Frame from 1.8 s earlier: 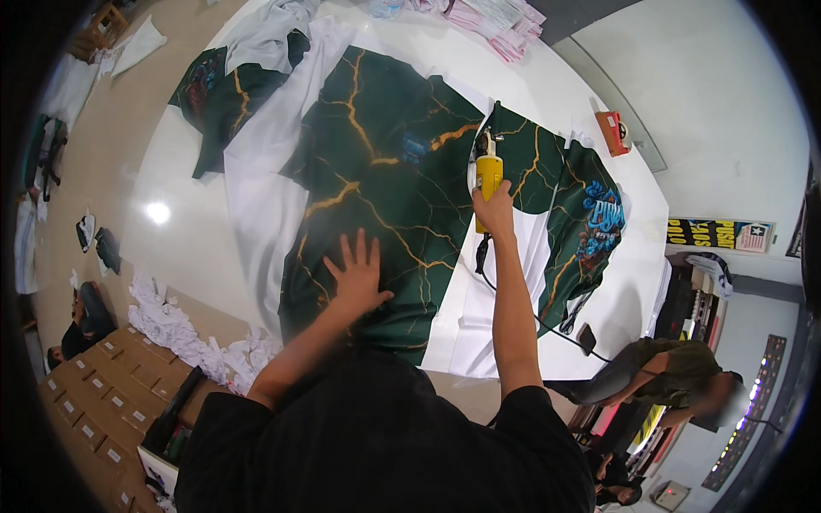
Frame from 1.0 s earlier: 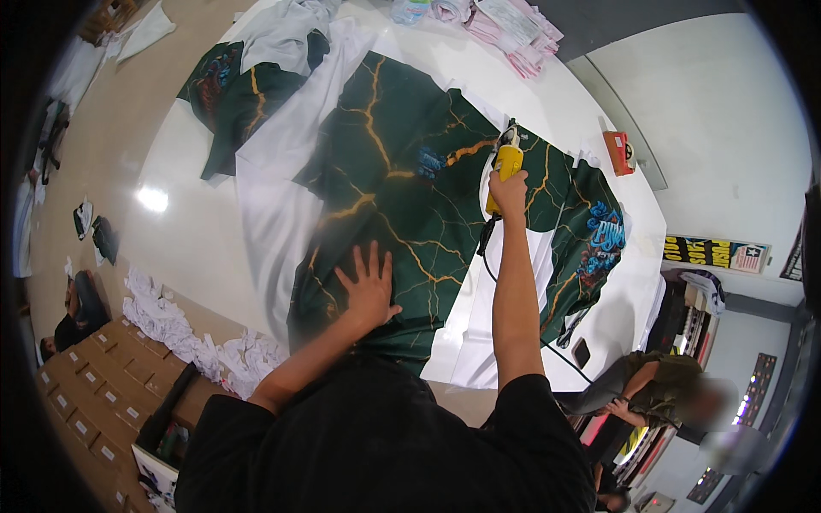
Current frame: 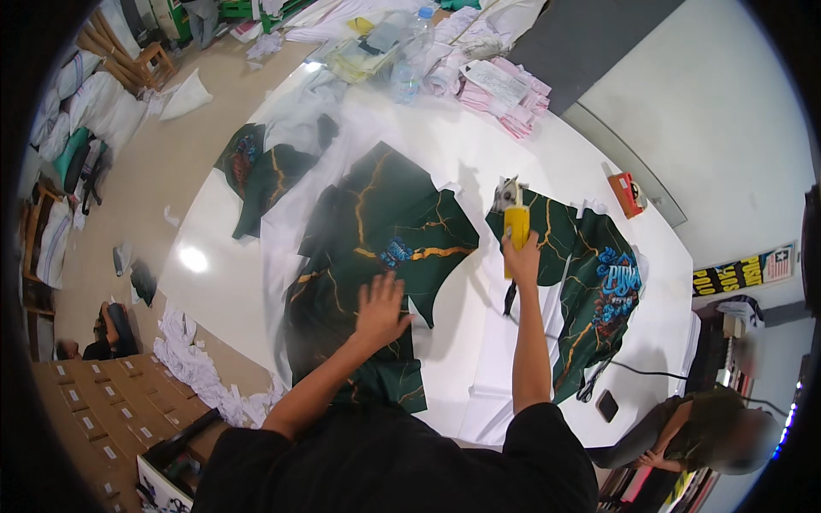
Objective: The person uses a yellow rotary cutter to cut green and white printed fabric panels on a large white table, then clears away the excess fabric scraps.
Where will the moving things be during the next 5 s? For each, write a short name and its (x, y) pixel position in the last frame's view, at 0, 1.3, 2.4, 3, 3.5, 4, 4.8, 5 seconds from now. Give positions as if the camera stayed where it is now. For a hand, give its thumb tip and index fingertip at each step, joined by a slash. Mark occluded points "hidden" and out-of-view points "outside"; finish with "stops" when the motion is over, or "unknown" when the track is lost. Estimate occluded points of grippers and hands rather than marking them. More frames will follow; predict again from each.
yellow rotary cutter: (516, 223) (438, 405) (442, 360) (449, 321) (456, 315) (459, 322) stops
green fabric panel with gold veins: (378, 263) (361, 296) stops
left hand: (412, 318)/(397, 283) (391, 379)/(396, 348) (389, 379)/(395, 351) (389, 379)/(394, 351) (382, 380)/(383, 352) stops
right hand: (507, 237)/(527, 233) (427, 424)/(451, 414) (429, 379)/(453, 371) (436, 340)/(460, 333) (448, 336)/(472, 322) (457, 347)/(477, 326) stops

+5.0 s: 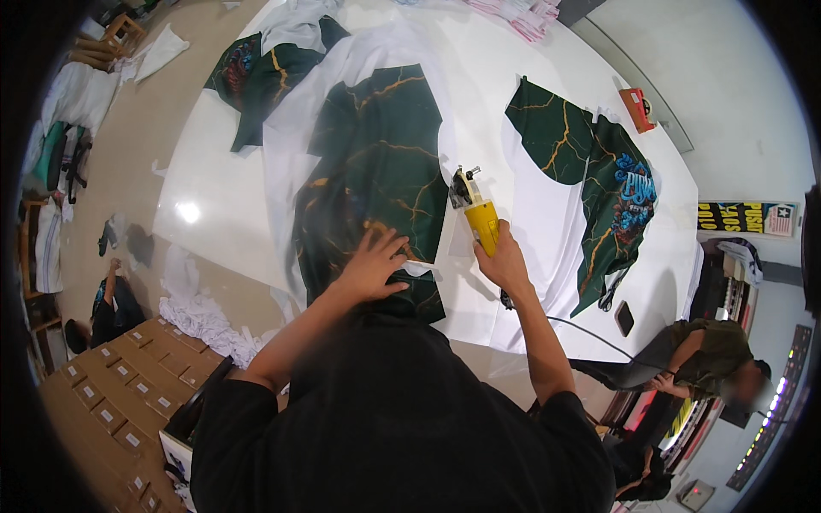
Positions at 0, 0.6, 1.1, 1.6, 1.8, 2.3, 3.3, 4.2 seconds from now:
yellow rotary cutter: (481, 218) (471, 165) (470, 136) (459, 105) (453, 91) (442, 65) (599, 209) (542, 242)
green fabric panel with gold veins: (373, 192) (373, 190) (374, 188) (375, 186) (374, 186) (372, 192) (455, 215) (384, 145)
right hand: (479, 245)/(498, 226) (465, 189)/(485, 178) (468, 161)/(488, 149) (459, 127)/(476, 115) (454, 113)/(471, 101) (441, 84)/(462, 73) (590, 219)/(599, 221) (533, 257)/(543, 253)

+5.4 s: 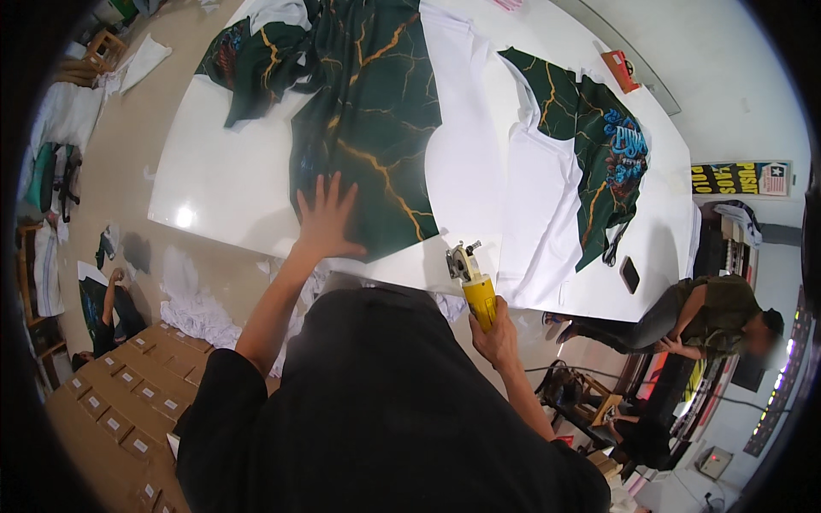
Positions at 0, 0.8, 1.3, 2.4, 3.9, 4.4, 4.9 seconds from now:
yellow rotary cutter: (478, 295) (468, 267) (459, 238) (449, 180) (479, 146) (470, 233) (444, 260)
right hand: (473, 318)/(497, 298) (464, 291)/(488, 268) (454, 262)/(476, 244) (436, 201)/(460, 194) (463, 160)/(490, 161) (460, 256)/(484, 245) (434, 284)/(460, 269)

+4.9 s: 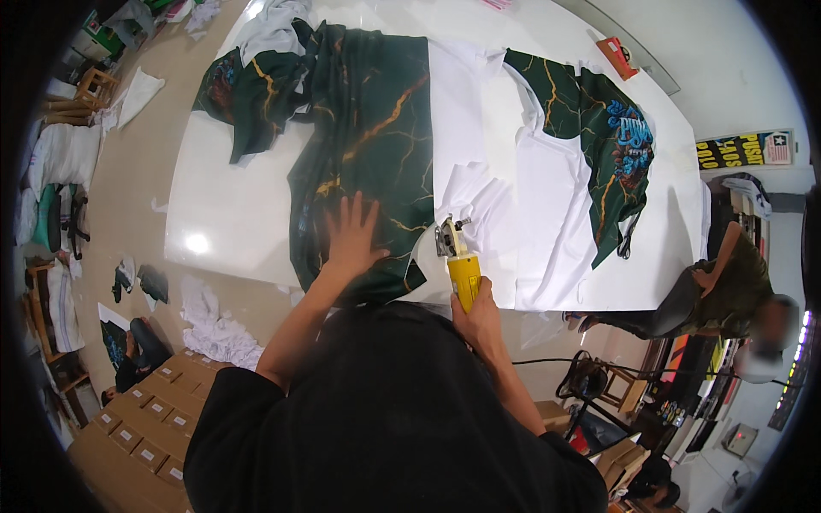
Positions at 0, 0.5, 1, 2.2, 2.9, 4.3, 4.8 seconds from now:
yellow rotary cutter: (463, 273) (455, 273) (455, 255) (454, 163) (454, 105) (447, 54) (483, 74)
green fabric panel with gold veins: (366, 160) (365, 166) hidden (365, 159) (365, 150) (364, 147) (360, 192)
right hand: (455, 297)/(480, 280) (445, 294)/(472, 280) (444, 278)/(470, 262) (447, 186)/(470, 177) (444, 123)/(469, 117) (440, 66)/(466, 62) (473, 84)/(496, 87)

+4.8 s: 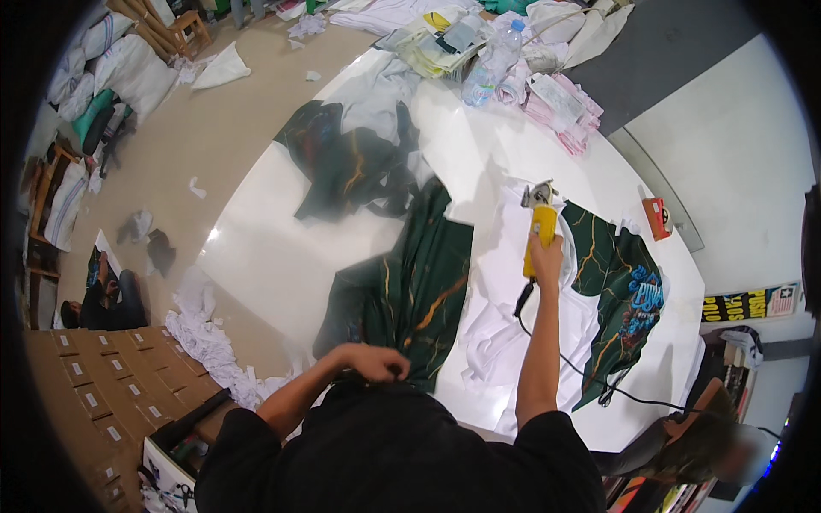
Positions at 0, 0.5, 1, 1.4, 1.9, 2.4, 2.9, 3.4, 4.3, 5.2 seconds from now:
yellow rotary cutter: (543, 224) (537, 354) (541, 405) (556, 430) (572, 424) (592, 400) (600, 355) (587, 346) (559, 394) (493, 443)
green fabric panel with gold veins: (404, 295) (414, 281) (384, 172) (392, 192) stops
green and white fabric with blue logo: (602, 304) (602, 304) (602, 304) (597, 318) (588, 313) (546, 293) (552, 254) (558, 262) (542, 291) (530, 309)
white fabric scrap: (494, 336) (494, 336) (494, 336) (487, 422) hidden hidden hidden hidden hidden hidden
left hand: (391, 373)/(401, 371) (387, 327)/(387, 297) (458, 226)/(448, 181) (466, 414)/(478, 409) (493, 349)/(504, 321) (553, 223)/(544, 195) (521, 248)/(516, 214) (444, 354)/(446, 292) (415, 378)/(420, 315) (424, 382)/(437, 327)
right hand: (532, 232)/(549, 238) (527, 364)/(536, 361) (529, 414)/(533, 413) (547, 436)/(549, 437) (566, 428)/(566, 431) (587, 405)/(588, 407) (594, 361)/(600, 361) (582, 353)/(587, 353) (548, 403)/(558, 400) (483, 457)/(506, 446)

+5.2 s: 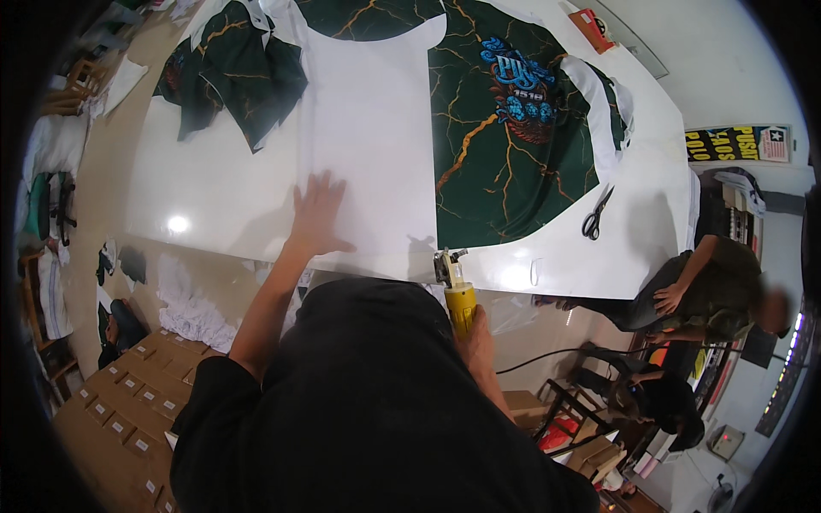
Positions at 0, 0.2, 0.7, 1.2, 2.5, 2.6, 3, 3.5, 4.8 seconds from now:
yellow rotary cutter: (460, 304) (460, 302) (457, 294) (459, 267) (453, 163) (453, 150) (450, 110) (449, 74) (548, 207)
green and white fabric with blue logo: (440, 128) (441, 128) (441, 128) (440, 128) (439, 107) (440, 107) (440, 105) (440, 101) (453, 130)
right hand: (453, 325)/(478, 305) (449, 320)/(475, 304) (445, 313)/(472, 299) (446, 289)/(473, 274) (444, 186)/(467, 176) (443, 173)/(466, 162) (441, 130)/(465, 121) (438, 92)/(463, 85) (538, 216)/(552, 213)

